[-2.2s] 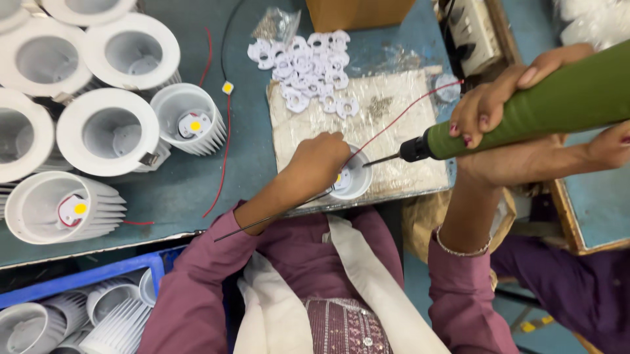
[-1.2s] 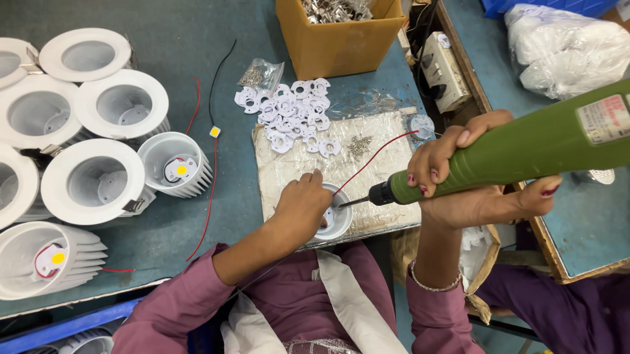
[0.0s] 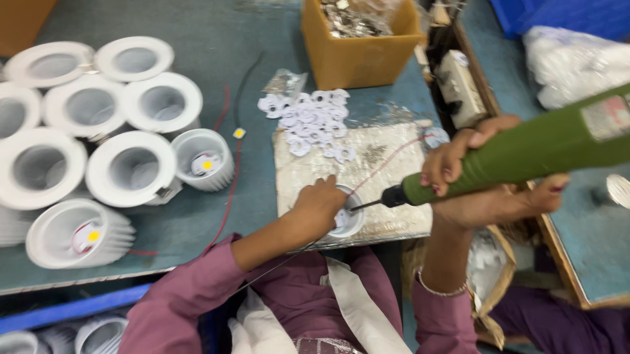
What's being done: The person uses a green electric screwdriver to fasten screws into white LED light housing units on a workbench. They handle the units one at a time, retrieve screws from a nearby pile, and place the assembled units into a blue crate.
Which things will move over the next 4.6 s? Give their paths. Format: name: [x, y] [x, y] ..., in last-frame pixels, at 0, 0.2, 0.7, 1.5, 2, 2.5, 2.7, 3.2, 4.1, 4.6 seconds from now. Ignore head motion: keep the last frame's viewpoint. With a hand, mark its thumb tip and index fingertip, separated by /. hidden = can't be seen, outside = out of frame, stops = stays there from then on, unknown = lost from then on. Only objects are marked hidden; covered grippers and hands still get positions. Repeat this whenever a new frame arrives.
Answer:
green electric screwdriver: [517, 154] [449, 154] [372, 173] hidden hidden hidden hidden hidden [454, 153] [431, 146]
white LED housing with red and black wires: [341, 212] [336, 211] [344, 198] hidden hidden hidden hidden [339, 195] [331, 197] [333, 198]
left hand: [329, 223]/[338, 207] [325, 216]/[345, 189] [335, 191]/[343, 182] [338, 189]/[344, 182] [338, 184]/[331, 173] [344, 184]/[341, 162] [342, 184]/[339, 163] [331, 211]/[334, 200] [324, 211]/[327, 191] [322, 210]/[324, 192]
right hand: [572, 192]/[483, 153] [513, 178]/[444, 149] [264, 215]/[260, 228] [198, 266]/[210, 271] [201, 267]/[212, 271] [200, 265]/[210, 268] [199, 264]/[209, 267] [244, 210]/[247, 216] [500, 164]/[445, 130] [482, 163]/[422, 134]

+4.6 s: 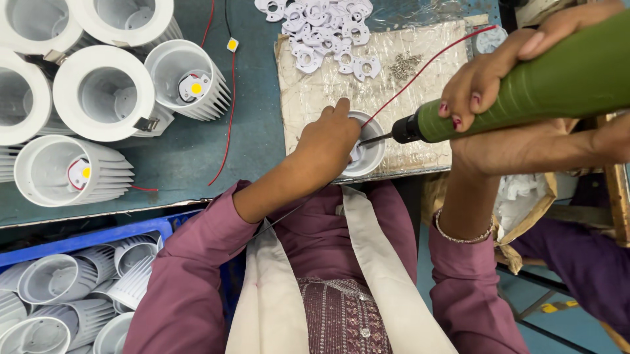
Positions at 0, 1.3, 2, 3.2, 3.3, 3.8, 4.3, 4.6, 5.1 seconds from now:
green electric screwdriver: [537, 87] [477, 87] [467, 70] [454, 63] [459, 66] [469, 79] [472, 72] [471, 78] [482, 70]
left hand: [344, 160]/[348, 137] [340, 150]/[349, 137] stops
right hand: outside/[520, 64] [528, 102]/[411, 68] [512, 96]/[413, 84] [465, 121]/[401, 60] [475, 122]/[401, 61] [551, 139]/[426, 81] [539, 106]/[426, 75] [556, 122]/[430, 80] [559, 126]/[441, 80]

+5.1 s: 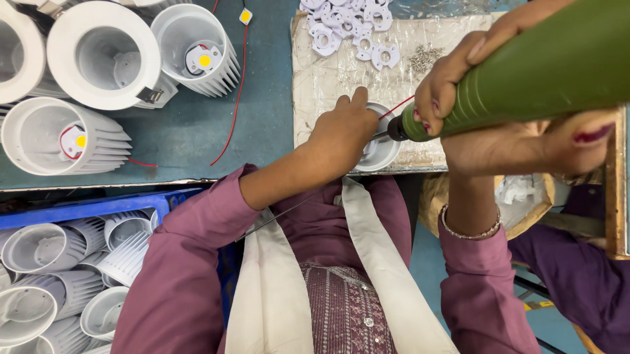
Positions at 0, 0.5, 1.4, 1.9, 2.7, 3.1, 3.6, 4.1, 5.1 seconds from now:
green electric screwdriver: [527, 75] [539, 49] [569, 81] [547, 69] [502, 50] [574, 70] [628, 90] [606, 92] [582, 106]
white LED housing with red and black wires: [374, 139] [371, 141] [362, 144] stops
left hand: [355, 145]/[363, 131] [354, 141]/[363, 131] [361, 204]/[332, 106] [361, 182]/[351, 112] [360, 181]/[351, 110] [360, 185]/[350, 113] [361, 185]/[347, 112] [360, 184]/[348, 111] [365, 181]/[349, 111]
right hand: [604, 141]/[479, 81] [628, 130]/[483, 70] outside/[514, 64] outside/[481, 58] [388, 75]/[428, 51] [459, 65]/[495, 43] [530, 66]/[567, 53] [520, 72]/[554, 59] [483, 81]/[546, 66]

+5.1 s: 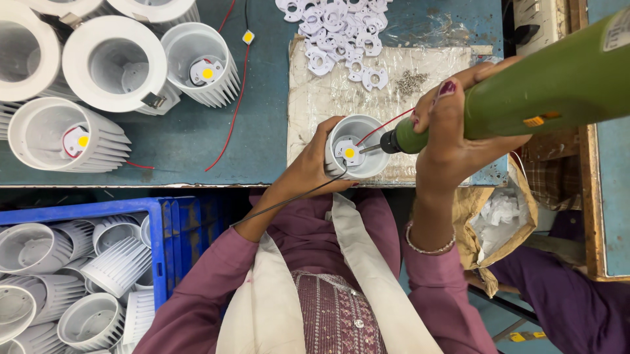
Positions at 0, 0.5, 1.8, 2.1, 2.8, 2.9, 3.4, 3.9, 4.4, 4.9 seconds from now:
green electric screwdriver: [522, 98] [535, 64] [584, 137] [592, 123] [617, 78] stops
left hand: [357, 183]/[344, 118] [357, 185]/[342, 117] [355, 184]/[338, 117] [356, 184]/[336, 117] [356, 186]/[339, 119] [357, 187]/[339, 119] [360, 191]/[341, 121] [348, 191]/[320, 145] [397, 187]/[399, 181] [387, 145]/[383, 141]
right hand: [451, 84]/[500, 72] [452, 69]/[494, 61] outside unknown

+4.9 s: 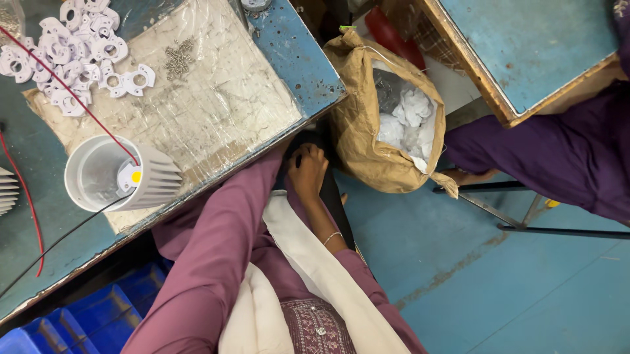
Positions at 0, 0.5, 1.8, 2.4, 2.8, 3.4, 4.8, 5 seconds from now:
left hand: [282, 121]/[279, 119] [266, 109]/[262, 107] [241, 107]/[234, 104] [279, 128]/[271, 125] [277, 125]/[269, 123] [275, 117]/[268, 119] [326, 163]/[334, 156] [331, 163]/[337, 158]
right hand: [293, 156]/[294, 153] [293, 153]/[295, 151] [278, 150]/[287, 134] [276, 154]/[281, 154] [280, 153]/[283, 154] [283, 163]/[286, 154] stops

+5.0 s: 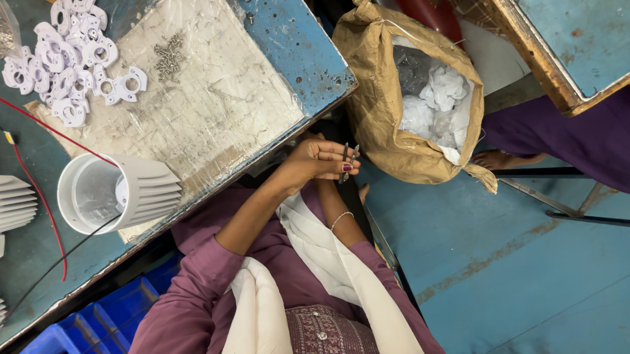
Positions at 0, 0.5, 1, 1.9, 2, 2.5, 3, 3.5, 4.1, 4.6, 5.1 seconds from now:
metal screwdriver bits: [349, 162] [325, 141] hidden hidden hidden hidden [137, 51] [149, 47] [146, 44] [158, 45] [162, 41]
left hand: [347, 164]/[355, 155] [318, 141]/[321, 132] [280, 131]/[277, 125] [303, 184]/[312, 180] [306, 226]/[322, 224] outside [156, 65]/[154, 63] [169, 66]/[162, 58] [168, 61]/[161, 53] [176, 63]/[169, 55] [189, 67]/[166, 47]
right hand: [302, 156]/[306, 145] [296, 154]/[302, 141] [291, 149]/[301, 140] [293, 144]/[303, 133] [292, 145]/[302, 133] [292, 148]/[304, 136] stops

